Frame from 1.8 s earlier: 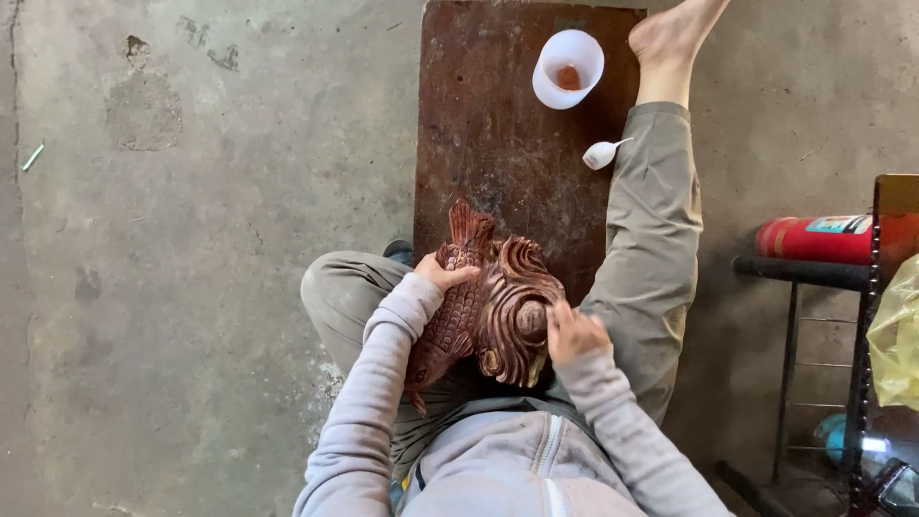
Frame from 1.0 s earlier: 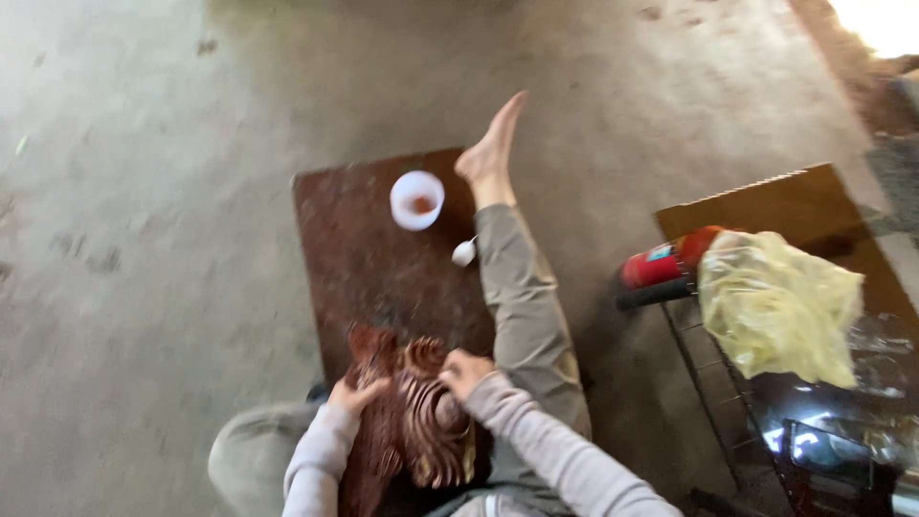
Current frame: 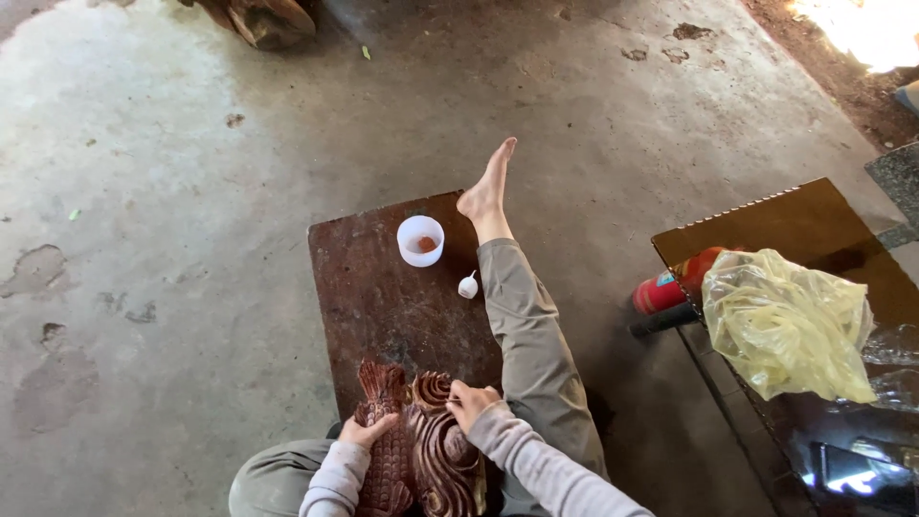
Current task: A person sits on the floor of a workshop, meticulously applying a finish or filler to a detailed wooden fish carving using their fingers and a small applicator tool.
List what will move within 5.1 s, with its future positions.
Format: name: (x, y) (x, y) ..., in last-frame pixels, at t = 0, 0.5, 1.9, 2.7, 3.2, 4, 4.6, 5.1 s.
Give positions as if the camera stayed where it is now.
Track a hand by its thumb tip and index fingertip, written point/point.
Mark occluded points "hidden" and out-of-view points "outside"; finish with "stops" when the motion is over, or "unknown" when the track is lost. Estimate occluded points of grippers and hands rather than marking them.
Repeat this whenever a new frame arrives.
wooden fish carving: (412, 448) (411, 448) (422, 473) (426, 473) stops
small dark applicator tool: (452, 401) (457, 400) (466, 412) (478, 413) (462, 410) (501, 401) (494, 405) (481, 406)
left hand: (393, 416)/(389, 413) (392, 419)/(388, 415) (412, 442)/(397, 431) stops
right hand: (451, 404)/(458, 401) (455, 406)/(464, 402) (458, 422)/(465, 415) (468, 422)/(478, 415) (456, 420)/(462, 414) (487, 410)/(495, 404) (481, 417)/(482, 412) (476, 421)/(472, 412)

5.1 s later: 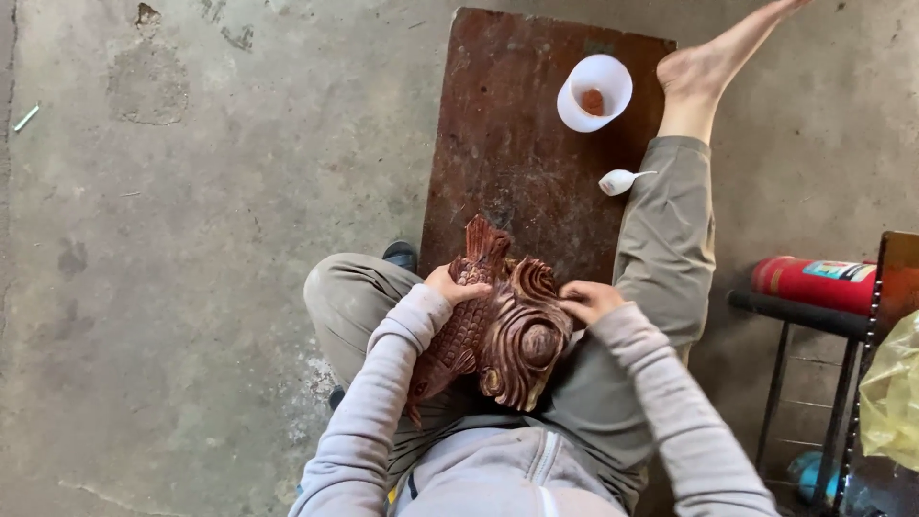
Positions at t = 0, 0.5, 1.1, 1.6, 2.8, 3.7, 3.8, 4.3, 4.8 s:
small dark applicator tool: (569, 297) (566, 297) (541, 295) (541, 292) (531, 272) (535, 238) (546, 254) (510, 265) (543, 282)
right hand: (556, 307)/(557, 297) (552, 305)/(553, 298) (536, 296)/(535, 288) (534, 295)/(529, 288) (520, 273)/(529, 271) (525, 247)/(533, 250) (526, 254)/(536, 256) (504, 273)/(514, 282) (523, 276)/(533, 279)

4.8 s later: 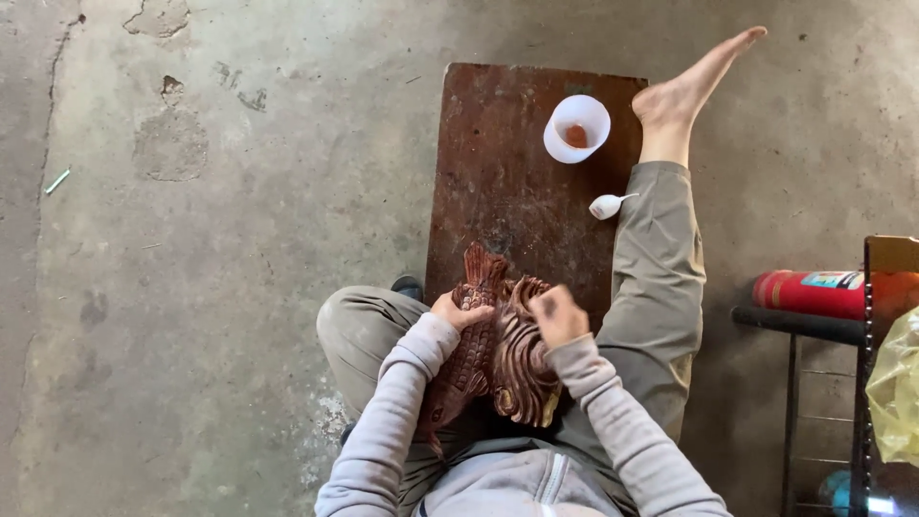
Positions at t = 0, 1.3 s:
left hand: (496, 314)/(482, 299) (489, 285)/(483, 286)
right hand: (527, 301)/(537, 303) (541, 281)/(545, 278)

